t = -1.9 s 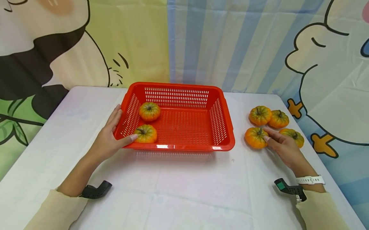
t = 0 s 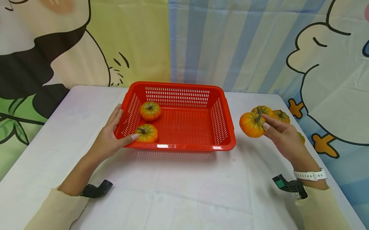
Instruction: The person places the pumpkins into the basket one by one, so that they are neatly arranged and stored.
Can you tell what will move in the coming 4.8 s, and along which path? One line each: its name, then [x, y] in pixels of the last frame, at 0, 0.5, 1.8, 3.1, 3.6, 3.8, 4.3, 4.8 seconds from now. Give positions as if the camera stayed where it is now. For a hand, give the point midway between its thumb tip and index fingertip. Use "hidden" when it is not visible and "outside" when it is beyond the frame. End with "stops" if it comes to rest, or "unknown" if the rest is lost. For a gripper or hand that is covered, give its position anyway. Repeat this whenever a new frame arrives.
small orange pumpkin: [252, 125] [248, 122] [231, 112] [206, 93] [194, 88] [190, 89] [179, 93] [173, 96]
right hand: [262, 119] [258, 117] [239, 105] [213, 86] [201, 81] [195, 82] [182, 85] [176, 89]

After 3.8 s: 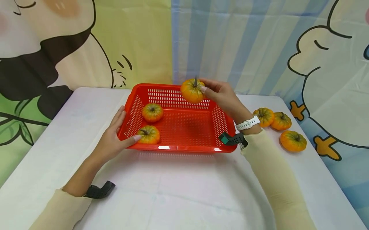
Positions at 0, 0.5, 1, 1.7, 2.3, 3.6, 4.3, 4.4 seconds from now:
small orange pumpkin: [193, 91] [181, 94] [176, 98] [174, 105] [174, 111] stops
right hand: [198, 84] [184, 87] [178, 91] [174, 99] [173, 103] [175, 106] [179, 101] [178, 101]

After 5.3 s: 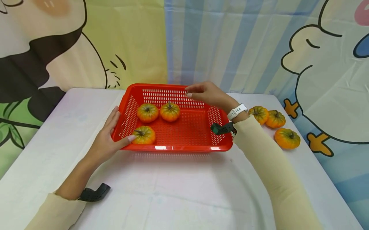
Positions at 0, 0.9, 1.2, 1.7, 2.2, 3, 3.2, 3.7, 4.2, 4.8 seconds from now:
small orange pumpkin: [258, 116] [258, 116] [258, 116] [258, 116] [258, 116] [258, 116] [253, 116] [247, 116] [241, 116] [240, 115]
right hand: [185, 93] [208, 91] [216, 90] [230, 92] [247, 97] [260, 104] [258, 107] [251, 109] [246, 110] [246, 109]

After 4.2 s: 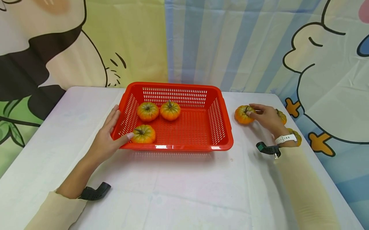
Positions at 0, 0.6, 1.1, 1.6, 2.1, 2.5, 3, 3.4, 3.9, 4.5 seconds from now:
small orange pumpkin: [244, 115] [244, 114] [242, 112] [242, 108] [240, 101] [236, 97] [229, 93] [219, 90] [210, 89] [199, 92]
right hand: [247, 109] [247, 108] [247, 106] [247, 102] [246, 96] [242, 91] [233, 87] [224, 84] [214, 83] [202, 84]

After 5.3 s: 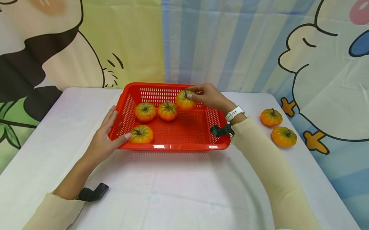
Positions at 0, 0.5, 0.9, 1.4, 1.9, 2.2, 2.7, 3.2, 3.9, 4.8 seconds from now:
small orange pumpkin: [186, 100] [188, 105] [189, 106] [190, 110] [190, 112] stops
right hand: [185, 93] [187, 98] [187, 99] [188, 103] [187, 105] [187, 105] [187, 103] [188, 99] [187, 100] [206, 100]

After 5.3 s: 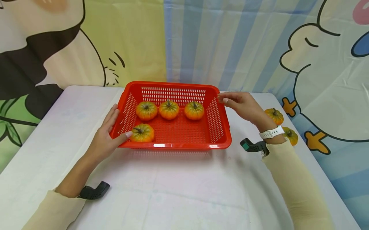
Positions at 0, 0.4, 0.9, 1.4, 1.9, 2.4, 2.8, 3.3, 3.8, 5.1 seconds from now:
small orange pumpkin: [289, 136] [289, 136] [289, 136] [289, 136] [289, 136] [289, 136] [289, 136] [286, 137] [283, 135] [266, 131]
right hand: [219, 99] [228, 102] [245, 108] [264, 114] [286, 114] [299, 120] [296, 128] [292, 131] [288, 130] [271, 126]

